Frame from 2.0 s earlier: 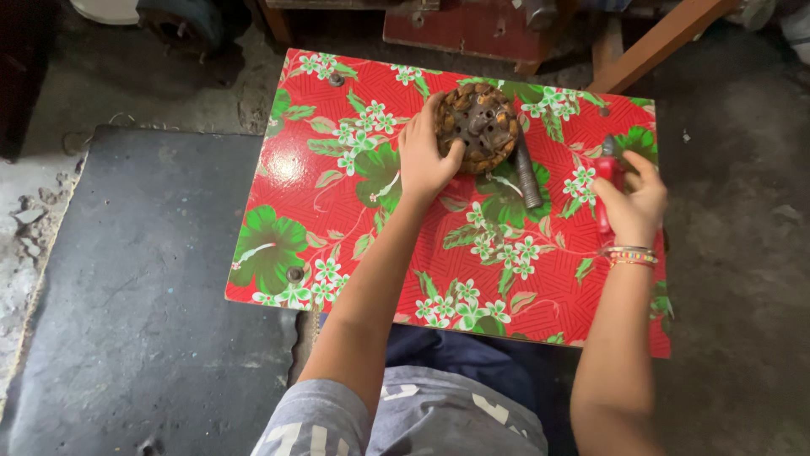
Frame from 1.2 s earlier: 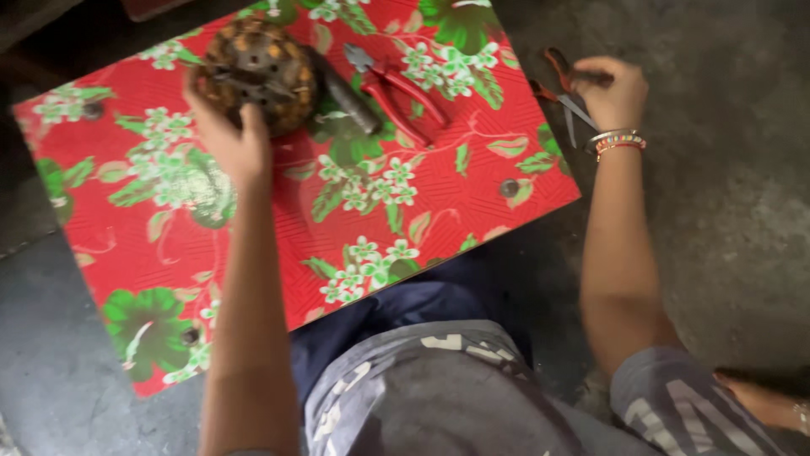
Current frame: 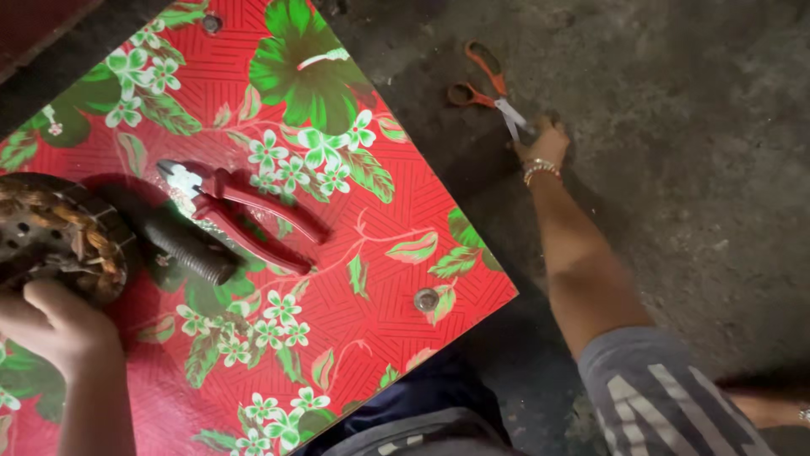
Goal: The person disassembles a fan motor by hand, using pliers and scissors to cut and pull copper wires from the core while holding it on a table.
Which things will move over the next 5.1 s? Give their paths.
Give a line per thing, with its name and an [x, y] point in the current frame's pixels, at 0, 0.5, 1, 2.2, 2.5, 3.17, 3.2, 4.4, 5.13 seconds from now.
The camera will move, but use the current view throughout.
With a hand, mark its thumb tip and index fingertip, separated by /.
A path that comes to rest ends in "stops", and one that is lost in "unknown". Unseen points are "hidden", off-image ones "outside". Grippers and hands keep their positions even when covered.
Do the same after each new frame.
round motor core with copper windings: [53, 241] [98, 181] [141, 161] [69, 187] [74, 196] [66, 153] [63, 152] [82, 147] [72, 150]
orange-handled scissors: [494, 95] [516, 113] [589, 52] [34, 94] [7, 50] [44, 50] [43, 45] [107, 70] [158, 11]
left hand: [41, 291]/[37, 277] [93, 224]/[48, 199] [129, 195]/[66, 165] [72, 204]/outside [91, 217]/outside [90, 169]/outside [90, 169]/outside [105, 160]/outside [87, 178]/outside
right hand: [511, 145]/[532, 122] [527, 170]/[533, 160] [576, 99]/[562, 101] [149, 141]/[157, 151] [110, 111]/[136, 126] [124, 83]/[158, 78] [130, 84]/[162, 79] [162, 108]/[182, 93] [229, 76]/[236, 75]

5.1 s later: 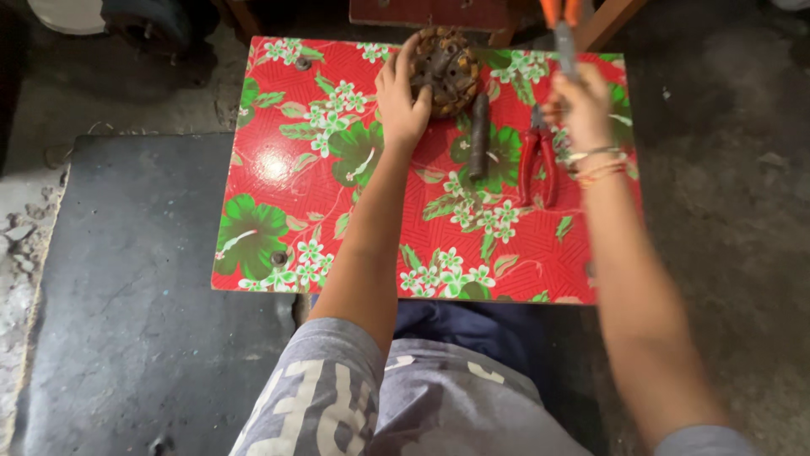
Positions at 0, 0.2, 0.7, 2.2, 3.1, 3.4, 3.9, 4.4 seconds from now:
orange-handled scissors: [563, 28] [581, 74] [566, 115] [574, 129] [615, 163] [655, 100] [531, 114] [545, 132]
left hand: [426, 91]/[412, 39] [426, 94]/[415, 41] [428, 87]/[416, 41] [421, 70]/[399, 36] [425, 70]/[400, 40] stops
right hand: [558, 80]/[560, 82] [592, 115]/[595, 125] [524, 157]/[561, 147] [583, 111]/[564, 96] [653, 153]/[651, 133] [692, 127]/[707, 112] [547, 150]/[528, 117] [588, 128]/[543, 136]

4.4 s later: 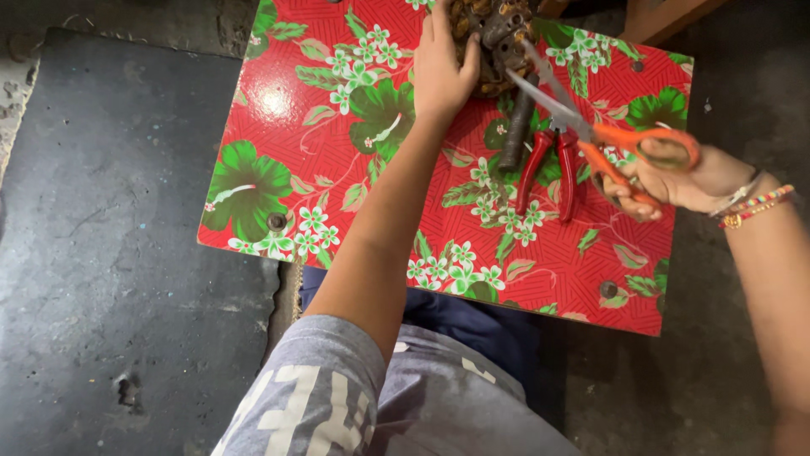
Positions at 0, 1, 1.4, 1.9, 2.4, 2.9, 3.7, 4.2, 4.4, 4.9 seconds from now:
round motor core with copper windings: [492, 46] [492, 45] [495, 39] [493, 42] [481, 19] [489, 33] [486, 34] [485, 35] [488, 37] [491, 21]
orange-handled scissors: [595, 137] [584, 130] [584, 126] [573, 121] [574, 113] [575, 123] [577, 131] [572, 119] [569, 122] [550, 146]
left hand: [473, 36]/outside [474, 38]/outside [475, 40]/outside [472, 42]/outside [468, 20]/outside [473, 18]/outside [466, 30]/outside [462, 34]/outside [463, 37]/outside [464, 18]/outside
right hand: [648, 142]/[588, 138] [633, 135]/[590, 156] [637, 137]/[590, 154] [614, 129]/[572, 149] [618, 138]/[595, 169] [618, 150]/[588, 148] [612, 156]/[574, 130] [616, 137]/[570, 149] [608, 141]/[565, 146] [548, 176]/[528, 160]

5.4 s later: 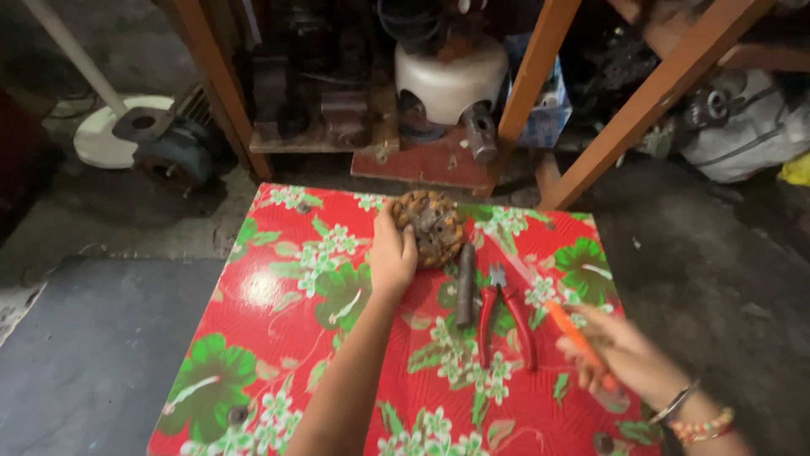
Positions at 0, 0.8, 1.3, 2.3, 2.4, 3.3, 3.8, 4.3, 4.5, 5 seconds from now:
round motor core with copper windings: [427, 228] [430, 214] stops
red-handled pliers: [502, 313] [494, 287] [510, 282] [475, 228] [474, 226] [459, 228] [467, 240] [474, 258] [464, 266] [470, 262]
dark metal rod: [464, 285] [464, 285] [464, 285] [464, 285] [464, 285] [464, 285] [464, 285] [447, 277] stops
right hand: [564, 342]/[567, 312] [470, 319]/[518, 260] [516, 301]/[534, 309] [505, 247]/[503, 232] [509, 247]/[507, 231] [484, 229]/[491, 209] [503, 246]/[506, 241] [492, 269]/[493, 273] [485, 275]/[491, 280] [491, 280]/[482, 285]

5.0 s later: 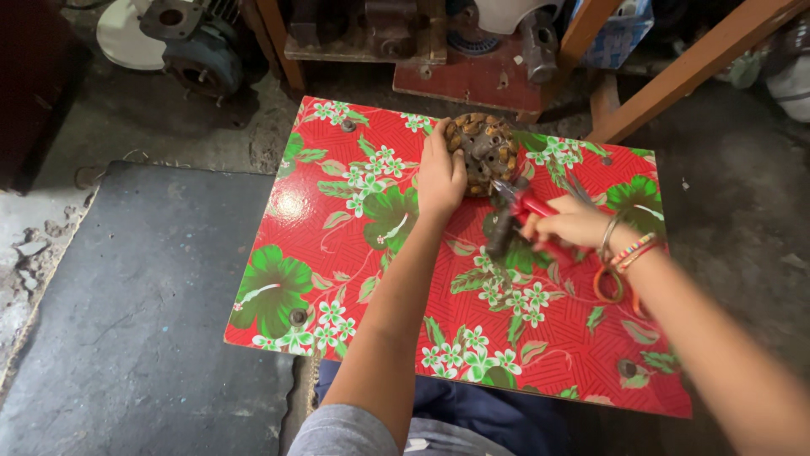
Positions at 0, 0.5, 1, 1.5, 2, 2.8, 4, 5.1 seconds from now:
red-handled pliers: [529, 209] [525, 167] [526, 159] [514, 169] [517, 176] [528, 192] [509, 210] [513, 221]
dark metal rod: [504, 228] [505, 221] [505, 221] [505, 221] [505, 221] [505, 221] [476, 232] [480, 234]
right hand: [539, 231]/[528, 235] [552, 184]/[554, 174] [556, 182]/[547, 160] [536, 172]/[541, 160] [534, 193]/[537, 186] [535, 200]/[538, 202] [521, 226]/[512, 221] [515, 239]/[494, 242]

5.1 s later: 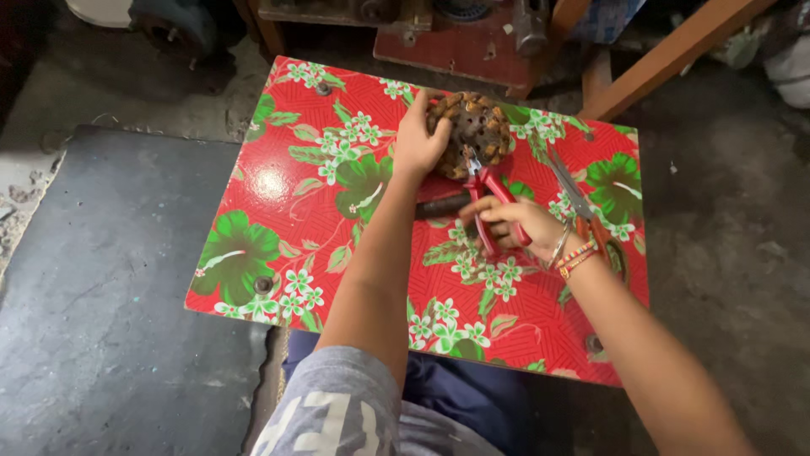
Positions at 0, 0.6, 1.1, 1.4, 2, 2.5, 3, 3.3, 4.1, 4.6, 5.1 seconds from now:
red-handled pliers: [489, 196] [483, 186] [496, 221] [495, 198] [501, 183] [503, 172] [491, 185] [490, 184] [489, 187] [489, 186] [493, 193]
left hand: [444, 120]/[439, 95] [442, 115]/[432, 93] [455, 102]/[434, 98] [455, 102]/[431, 96] [457, 102]/[434, 94] [456, 103]/[432, 94] [456, 107]/[430, 95] [459, 106]/[425, 98] [461, 103]/[424, 91] [462, 105]/[422, 86] [468, 104]/[431, 89]
right hand: [489, 215]/[469, 217] [487, 214]/[495, 220] [511, 235]/[481, 233] [520, 209]/[477, 209] [509, 204]/[484, 202] [516, 204]/[501, 204] [505, 204]/[504, 200] [495, 219]/[504, 213] [505, 214]/[505, 208] [512, 215]/[514, 215] [507, 228]/[513, 224]

